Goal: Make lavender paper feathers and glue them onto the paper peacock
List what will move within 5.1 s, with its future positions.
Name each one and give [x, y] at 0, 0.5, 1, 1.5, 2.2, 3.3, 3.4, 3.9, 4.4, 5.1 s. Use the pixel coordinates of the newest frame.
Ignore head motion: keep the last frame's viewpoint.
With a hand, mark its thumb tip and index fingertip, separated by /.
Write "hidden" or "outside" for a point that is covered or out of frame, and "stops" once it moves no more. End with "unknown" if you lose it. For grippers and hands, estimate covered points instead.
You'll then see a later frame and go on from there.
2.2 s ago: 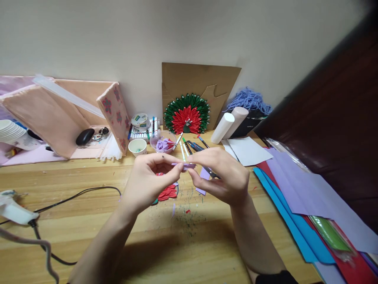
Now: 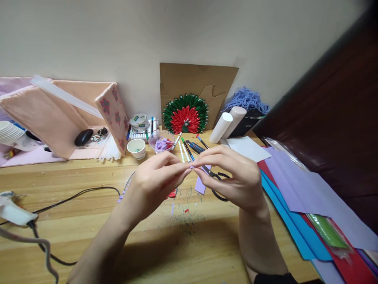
folded lavender paper feather: [191, 166] [189, 164] [186, 163] [183, 157] [179, 158] [186, 163] [193, 158] [188, 161] [188, 160] [186, 162]
left hand: [185, 173]/[194, 166] [183, 169]/[188, 169] [182, 167]/[186, 168] [187, 164]/[187, 163] [183, 161]/[178, 169] [172, 161]/[176, 163] [169, 158]/[174, 155] [183, 166]/[193, 161] [182, 166]/[191, 159] [183, 166]/[187, 168]
right hand: [199, 171]/[193, 166] [202, 164]/[195, 165] [192, 165]/[188, 167] [193, 160]/[190, 159] [192, 168]/[184, 164] [196, 165]/[196, 165] [199, 162]/[200, 162] [189, 161]/[190, 164] [188, 158]/[190, 164] [190, 163]/[188, 164]

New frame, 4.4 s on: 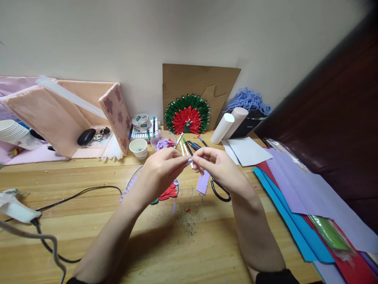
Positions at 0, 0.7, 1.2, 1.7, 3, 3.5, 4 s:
folded lavender paper feather: [191, 159] [189, 162] [183, 168] [183, 165] [187, 154] [184, 154] [181, 154]
left hand: [185, 166]/[193, 159] [186, 166]/[190, 168] [185, 170]/[185, 176] [184, 165]/[183, 172] [181, 157]/[183, 158] [182, 152]/[182, 155] [183, 153]/[183, 155]
right hand: [191, 158]/[192, 164] [193, 163]/[191, 164] [192, 171]/[186, 171] [192, 167]/[187, 163] [196, 158]/[195, 158] [193, 158]/[189, 157] [190, 159]/[189, 157]

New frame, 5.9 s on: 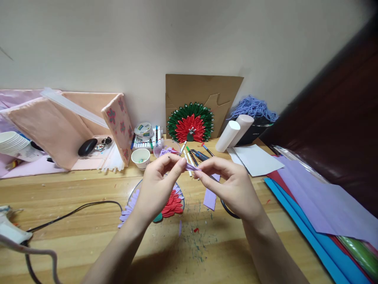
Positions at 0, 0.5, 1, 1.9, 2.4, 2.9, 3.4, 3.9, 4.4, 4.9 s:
folded lavender paper feather: [191, 167] [192, 167] [192, 163] [192, 163] [191, 164] [191, 167] [193, 167] [193, 169] [151, 225] [58, 276]
left hand: [187, 160]/[191, 165] [191, 166]/[190, 170] [193, 167]/[192, 170] [189, 165]/[188, 168] [191, 166]/[189, 167] [190, 166]/[189, 167] [187, 162]/[189, 169] [177, 160]/[178, 188] [147, 211]/[137, 245] outside
right hand: [196, 172]/[196, 173] [195, 172]/[194, 172] [200, 166]/[197, 169] [207, 173]/[204, 168] [207, 172]/[203, 172] [205, 174]/[200, 173] [205, 173]/[204, 174] [209, 179]/[206, 178] [177, 244]/[166, 237] [126, 244]/[120, 242]

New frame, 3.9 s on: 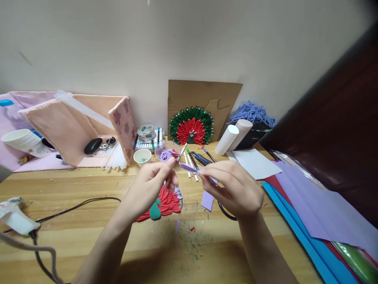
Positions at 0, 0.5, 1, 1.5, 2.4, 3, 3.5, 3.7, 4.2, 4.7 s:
folded lavender paper feather: [189, 168] [150, 216] [66, 258] outside outside [3, 267] [5, 266] [2, 268] [0, 268] outside
white hot glue gun: [18, 219] [18, 219] [18, 219] [23, 225] [37, 249] [42, 247] [42, 247] [41, 248] [38, 250] [24, 234]
left hand: [175, 159]/[176, 185] [146, 203]/[137, 233] [51, 264]/[60, 276] outside outside/[9, 269] outside/[15, 269] outside/[15, 269] outside/[14, 269] outside/[13, 269] outside
right hand: [204, 177]/[200, 176] [172, 233]/[163, 226] [126, 235]/[121, 233] [20, 247]/[35, 227] [25, 272]/[25, 266] [34, 270]/[33, 258] [36, 268]/[36, 257] [36, 268]/[36, 261] [36, 268]/[36, 262] [20, 249]/[24, 250]

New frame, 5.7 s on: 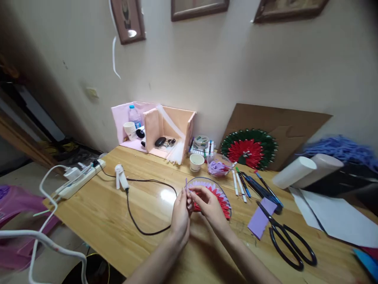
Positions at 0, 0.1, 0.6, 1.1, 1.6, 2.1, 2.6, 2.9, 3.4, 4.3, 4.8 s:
folded lavender paper feather: [187, 186] [195, 187] [206, 190] [206, 191] [208, 191] [215, 190] [224, 186] [247, 200] [250, 208] [244, 209] [244, 210]
left hand: [186, 188]/[190, 196] [196, 189]/[201, 193] [207, 191]/[209, 202] [209, 191]/[208, 203] [211, 192]/[211, 203] [214, 195]/[209, 194] [211, 193]/[208, 194] [226, 212]/[222, 210] [231, 209]/[228, 209] stops
right hand: [190, 193]/[188, 190] [198, 194]/[196, 191] [209, 192]/[207, 194] [208, 191]/[208, 194] [209, 192]/[209, 195] [217, 191]/[217, 193] [227, 190]/[226, 191] [251, 202]/[251, 204] [258, 209]/[256, 210] [252, 208]/[249, 210] [253, 209]/[251, 210]

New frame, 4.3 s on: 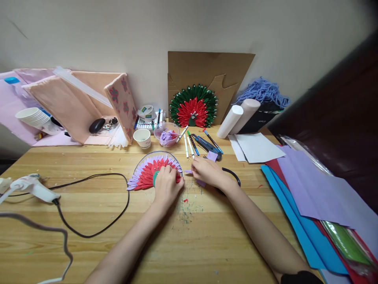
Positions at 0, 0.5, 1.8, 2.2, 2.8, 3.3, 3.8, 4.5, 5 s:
right hand: [195, 168]/[194, 170] [196, 169]/[194, 170] [194, 170]/[194, 172] [194, 170]/[195, 171] [195, 170]/[194, 171] [192, 170]/[193, 171] [194, 170]/[194, 171] [190, 169]/[189, 169] [186, 168]/[184, 169]

